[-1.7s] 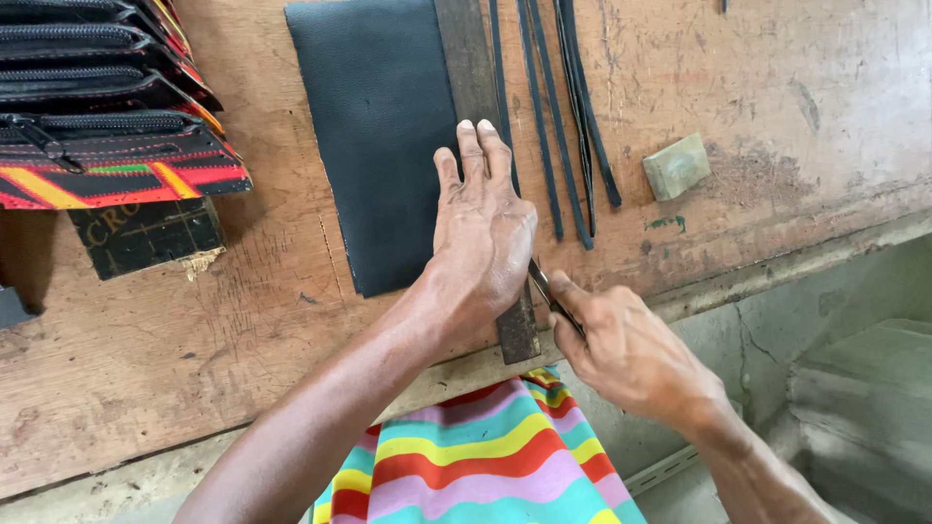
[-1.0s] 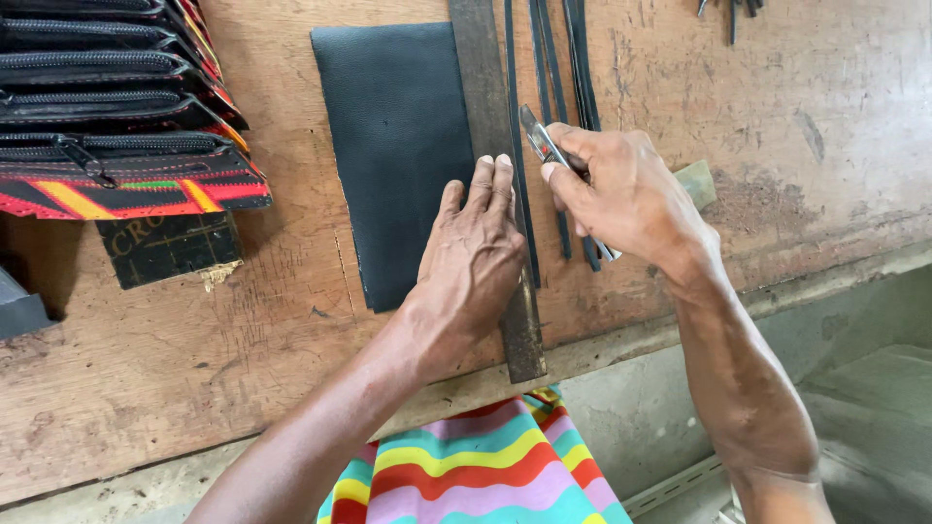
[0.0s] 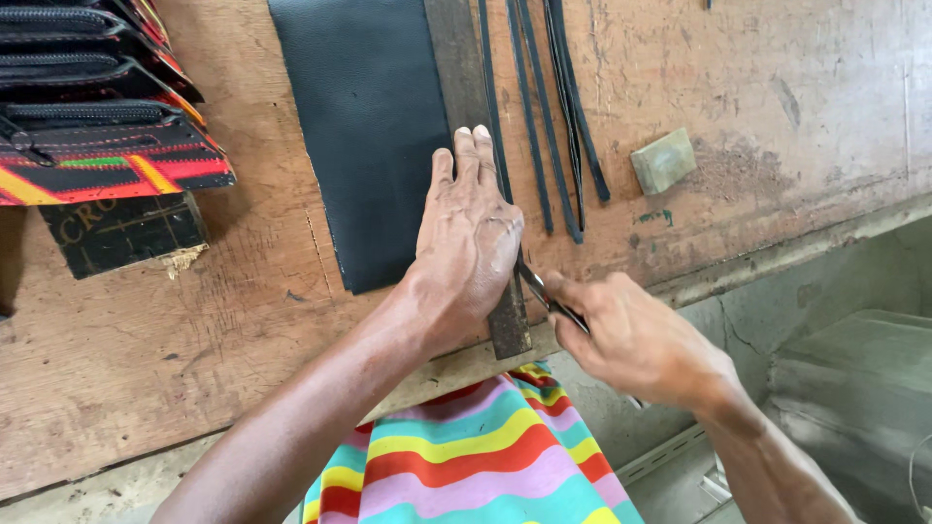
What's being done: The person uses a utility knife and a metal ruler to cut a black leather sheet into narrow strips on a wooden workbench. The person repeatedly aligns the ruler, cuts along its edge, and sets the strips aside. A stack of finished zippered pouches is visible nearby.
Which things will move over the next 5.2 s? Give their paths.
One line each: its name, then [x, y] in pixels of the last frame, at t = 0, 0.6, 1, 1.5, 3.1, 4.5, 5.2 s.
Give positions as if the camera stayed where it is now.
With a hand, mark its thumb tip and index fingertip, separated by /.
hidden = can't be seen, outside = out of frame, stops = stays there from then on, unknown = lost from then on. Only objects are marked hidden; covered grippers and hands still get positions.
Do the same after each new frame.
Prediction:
utility knife: [565, 311] [536, 131] [527, 131] [555, 299] outside [542, 307] [534, 302]
metal ruler: [469, 109] [469, 109] [469, 109] [469, 109] [469, 109] [473, 120] [446, 121]
narrow black leather strip: [495, 116] [495, 116] [495, 116] [495, 116] [577, 75] [536, 81] [536, 81]
left hand: [499, 231]/[486, 218] [485, 228]/[483, 200] [483, 229]/[483, 195] [485, 229]/[484, 213] [578, 175]/[579, 182] [491, 112]/[471, 15] [456, 76]/outside
right hand: [557, 322]/[540, 284] [524, 131]/[518, 136] [516, 129]/[498, 115] [549, 316]/[549, 272] outside [503, 347]/[553, 284] [503, 350]/[548, 292]

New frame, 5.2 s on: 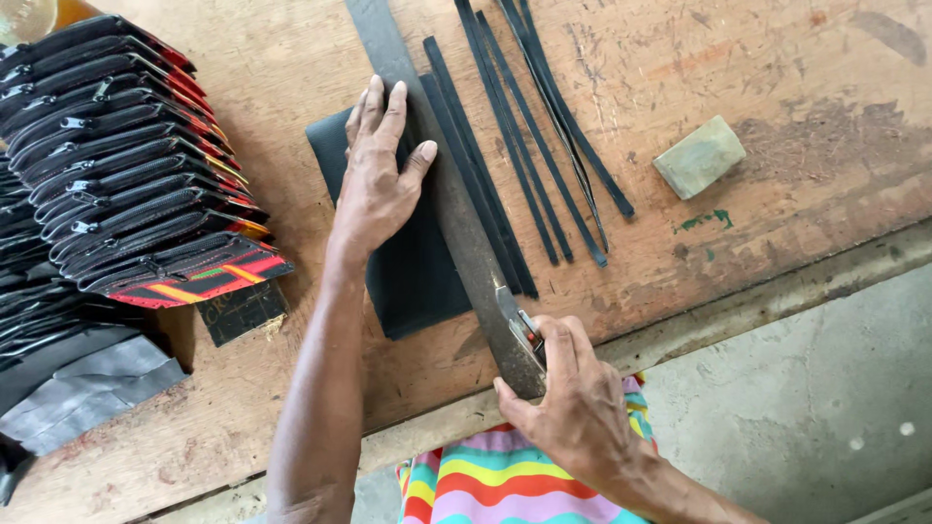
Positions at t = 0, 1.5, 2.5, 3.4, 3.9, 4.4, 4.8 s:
utility knife: [527, 335] [550, 348] [549, 342] [550, 351] [548, 357] stops
metal ruler: [446, 182] [455, 170] [459, 169] [465, 186] [469, 193] stops
left hand: [434, 149]/[397, 84] [393, 41]/outside [434, 128]/[410, 65] [460, 185]/[408, 70] [463, 196]/[414, 73] stops

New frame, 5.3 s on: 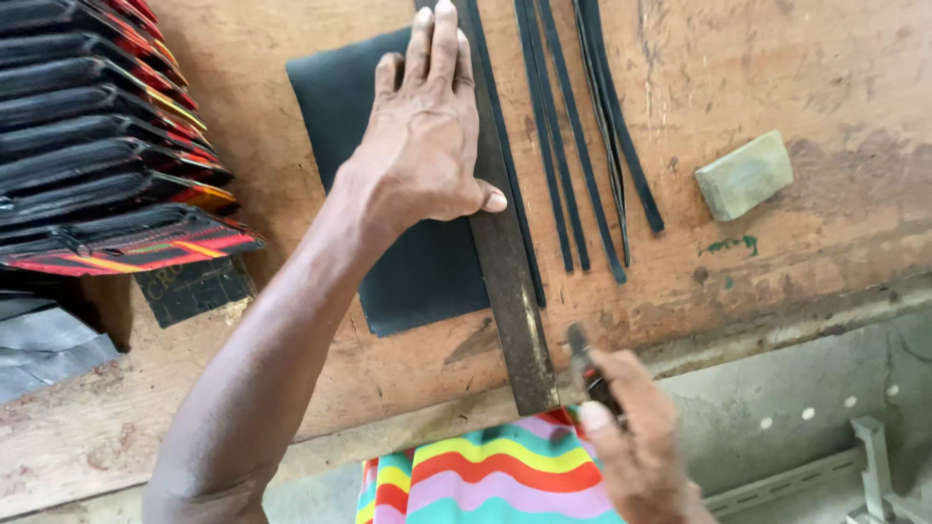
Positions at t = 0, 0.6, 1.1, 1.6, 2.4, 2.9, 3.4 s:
utility knife: [596, 381] [507, 6] outside [514, 124] outside [502, 78] [565, 151]
left hand: [496, 205]/[447, 23] [474, 204]/[438, 42] [462, 198]/[445, 106] [462, 187]/[455, 87] [464, 195]/[448, 97] [461, 181]/[456, 83] [464, 195]/[449, 103]
right hand: [579, 388]/[581, 354] outside outside [495, 119]/[500, 102] outside [484, 65]/[492, 57] [528, 131]/[535, 137]

